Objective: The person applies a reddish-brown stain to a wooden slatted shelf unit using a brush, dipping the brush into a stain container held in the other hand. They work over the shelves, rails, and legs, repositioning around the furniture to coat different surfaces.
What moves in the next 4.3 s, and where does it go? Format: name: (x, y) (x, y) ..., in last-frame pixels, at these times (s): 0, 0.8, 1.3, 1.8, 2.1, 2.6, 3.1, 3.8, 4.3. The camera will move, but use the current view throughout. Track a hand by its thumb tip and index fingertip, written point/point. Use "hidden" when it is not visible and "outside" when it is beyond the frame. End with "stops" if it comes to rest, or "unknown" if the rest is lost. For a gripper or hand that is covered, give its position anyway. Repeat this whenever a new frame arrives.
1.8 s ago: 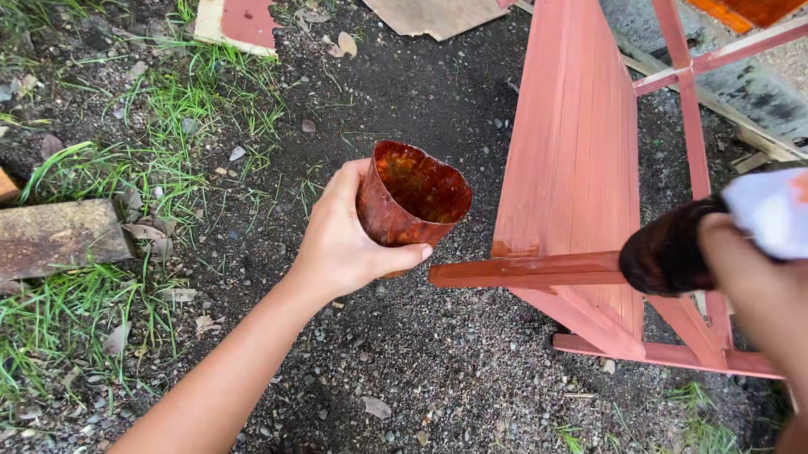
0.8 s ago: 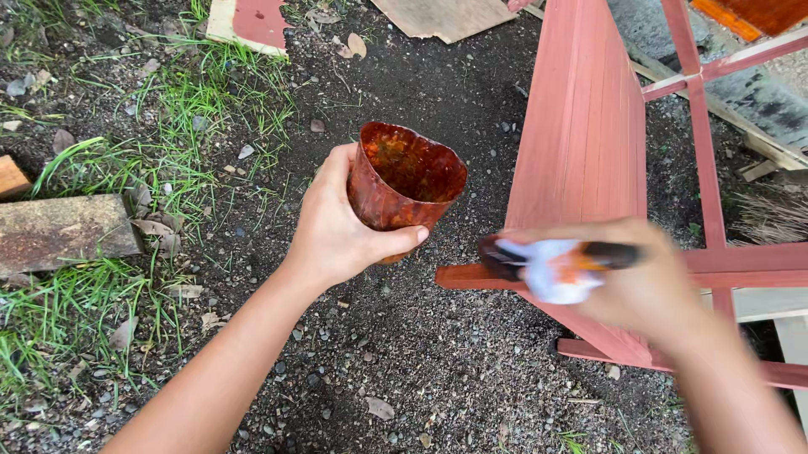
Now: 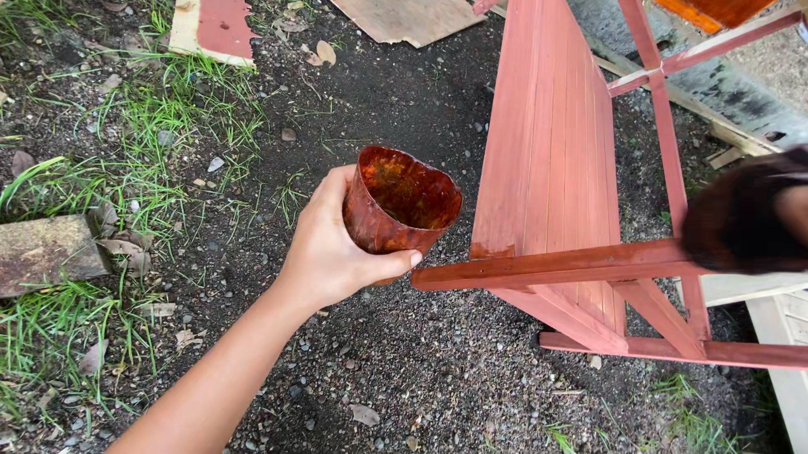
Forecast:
cut plastic bottle stain cup: (399, 207) (423, 221) (386, 202) (383, 214) (412, 240) (486, 266) (668, 208) (610, 206) (582, 201)
cloth-wrapped brush: (764, 212) (646, 227) (501, 266) (442, 335) (487, 345) (807, 390) hidden outside (742, 224)
left hand: (413, 257)/(377, 175) (435, 278)/(403, 189) (404, 256)/(364, 167) (405, 265)/(367, 174) (430, 290)/(401, 203) (498, 322)/(479, 214) (688, 292)/(660, 142) (633, 271)/(607, 138) (612, 264)/(577, 143)
right hand: (657, 219)/(666, 159) (597, 222)/(645, 205) (487, 269)/(505, 250) (431, 323)/(451, 299) (479, 329)/(484, 323) outside/(786, 349) unknown

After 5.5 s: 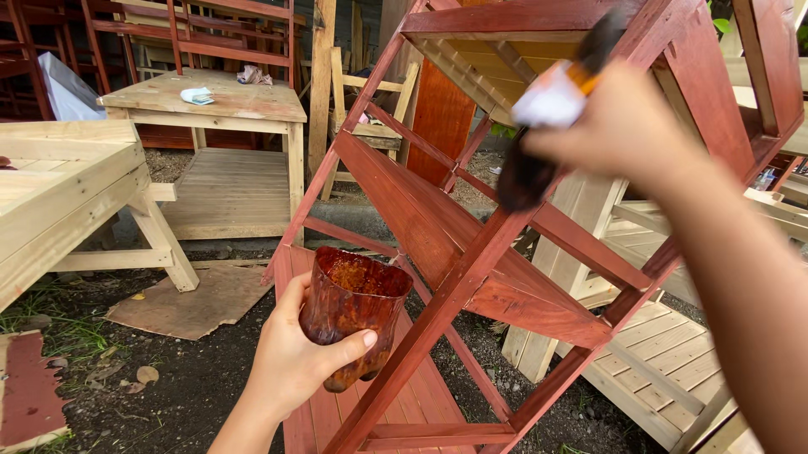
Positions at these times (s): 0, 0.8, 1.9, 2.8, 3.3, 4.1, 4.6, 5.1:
cut plastic bottle stain cup: (351, 310) (306, 351) (262, 389) outside outside outside outside outside
cloth-wrapped brush: (555, 111) (547, 119) (335, 369) outside outside outside outside (474, 424)
left hand: (369, 336)/(334, 278) (321, 370)/(296, 313) (284, 416)/(241, 353) outside/(151, 426) outside/(273, 428) outside outside/(384, 453) outside
right hand: (536, 145)/(548, 115) (527, 127)/(547, 114) (335, 385)/(338, 365) outside outside outside/(550, 453) outside/(508, 439) (461, 429)/(460, 408)

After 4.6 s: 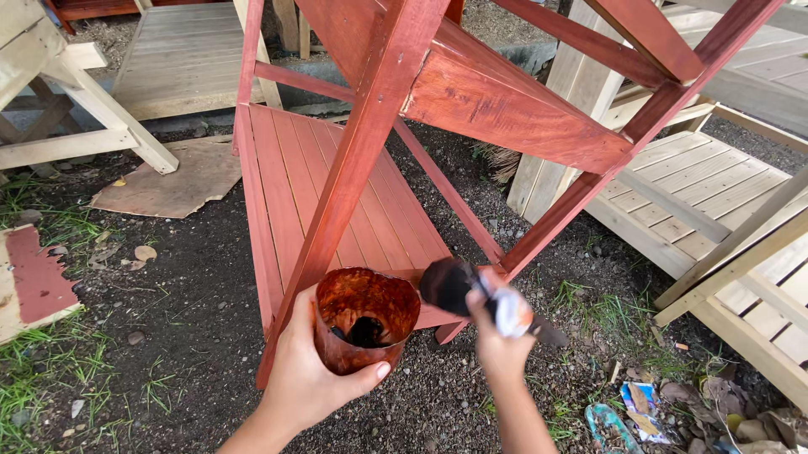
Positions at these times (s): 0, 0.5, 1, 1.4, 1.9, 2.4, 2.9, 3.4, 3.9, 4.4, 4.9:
cut plastic bottle stain cup: (364, 323) (357, 344) (385, 339) (427, 363) (502, 362) (468, 368) (342, 403) (335, 411) (335, 409) (347, 397) (367, 408)
cloth-wrapped brush: (490, 303) (454, 259) (494, 278) (544, 308) (549, 381) (522, 362) (429, 340) (433, 331) (370, 335) (487, 316) (487, 320)
left hand: (384, 365)/(338, 288) (374, 379)/(329, 309) (403, 377)/(363, 320) (435, 409)/(401, 330) (513, 413)/(491, 316) (468, 411)/(453, 328) (361, 436)/(324, 377) (353, 445)/(315, 384) (358, 442)/(321, 380) (363, 430)/(328, 369) (380, 443)/(351, 376)
right hand: (473, 287)/(489, 270) (440, 265)/(440, 246) (504, 283)/(496, 264) (536, 322)/(523, 282) (547, 391)/(519, 343) (497, 379)/(486, 344) (418, 334)/(428, 335) (416, 314)/(430, 317) (360, 331)/(370, 320) (477, 307)/(488, 303) (478, 314)/(492, 303)

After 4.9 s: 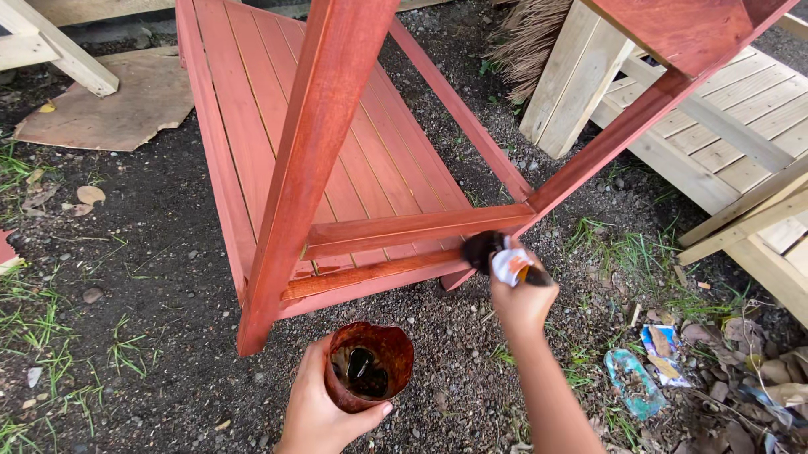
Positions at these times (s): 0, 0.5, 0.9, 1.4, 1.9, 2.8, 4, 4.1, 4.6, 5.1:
cut plastic bottle stain cup: (367, 366) (383, 367) (378, 368) (391, 371) (386, 376) (330, 384) (336, 380) (342, 377) (362, 376) (367, 373)
cloth-wrapped brush: (505, 261) (484, 277) (491, 267) (488, 263) (542, 269) (394, 351) (467, 321) (498, 309) (495, 322) (514, 316)
left hand: (385, 405)/(347, 330) (398, 405)/(363, 326) (399, 401)/(358, 329) (408, 403)/(372, 329) (401, 413)/(370, 333) (349, 419)/(304, 351) (356, 412)/(313, 346) (360, 411)/(319, 344) (382, 402)/(339, 341) (388, 400)/(345, 337)
right hand: (495, 254)/(511, 241) (476, 289)/(474, 255) (495, 272)/(480, 250) (496, 260)/(484, 234) (524, 267)/(536, 247) (367, 356)/(371, 328) (452, 316)/(463, 298) (484, 302)/(501, 288) (477, 311)/(495, 297) (496, 307)/(517, 292)

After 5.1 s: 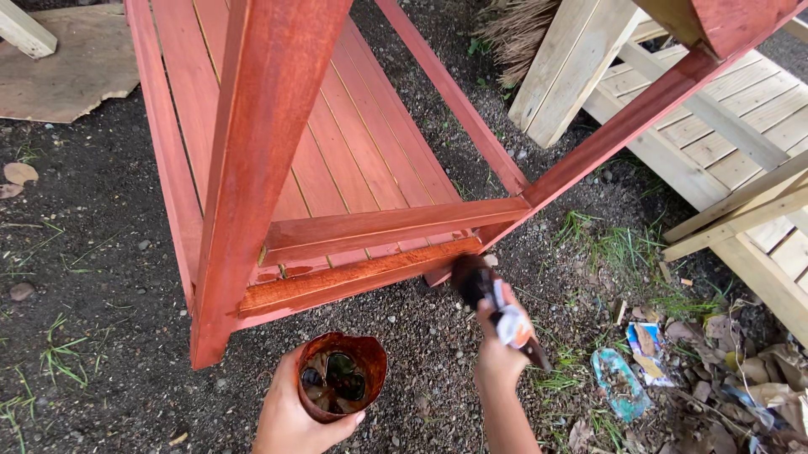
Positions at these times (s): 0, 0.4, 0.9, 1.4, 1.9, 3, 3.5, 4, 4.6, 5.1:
cut plastic bottle stain cup: (341, 376) (323, 389) (325, 377) (335, 377) (321, 383) (312, 386) (325, 383) (314, 381) (319, 381) (323, 384)
cloth-wrapped brush: (500, 311) (416, 342) (487, 304) (446, 322) (472, 304) (371, 345) (388, 334) (382, 333) (448, 311) (516, 297)
left hand: (364, 406)/(317, 336) (344, 420)/(298, 349) (345, 416)/(299, 338) (353, 416)/(311, 339) (340, 423)/(298, 344) (327, 427)/(282, 353) (339, 424)/(294, 350) (331, 422)/(288, 353) (335, 420)/(295, 351) (341, 425)/(299, 345)
right hand: (481, 303)/(503, 286) (394, 338)/(409, 315) (475, 298)/(495, 282) (451, 317)/(440, 301) (455, 289)/(476, 273) (343, 341)/(350, 315) (356, 334)/(359, 314) (359, 330)/(364, 307) (427, 310)/(444, 291) (500, 287)/(522, 276)

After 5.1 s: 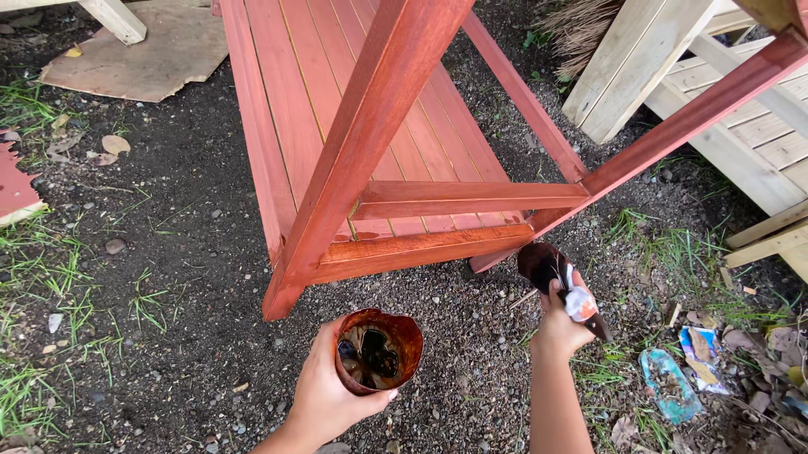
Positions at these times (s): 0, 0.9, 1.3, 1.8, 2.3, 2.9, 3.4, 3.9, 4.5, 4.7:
cut plastic bottle stain cup: (377, 352) (366, 355) (374, 383) (380, 377) (415, 361) (492, 312) (521, 303) (473, 325) (458, 339) (465, 338)
cloth-wrapped brush: (566, 290) (397, 314) (304, 332) (384, 329) (518, 350) (520, 351) (655, 318) (555, 307) (562, 290) (623, 266)
left hand: (393, 391)/(356, 314) (384, 395)/(342, 320) (394, 416)/(367, 348) (393, 413)/(365, 336) (423, 404)/(399, 316) (483, 362)/(481, 267) (527, 349)/(501, 262) (479, 369)/(455, 278) (469, 380)/(440, 300) (475, 378)/(447, 296)
right hand: (549, 279)/(572, 270) (374, 314)/(373, 275) (308, 359)/(279, 319) (365, 341)/(365, 309) (494, 351)/(507, 325) (507, 359)/(499, 311) (641, 310)/(645, 294) (555, 291)/(564, 295) (558, 272)/(563, 276) (628, 251)/(632, 252)

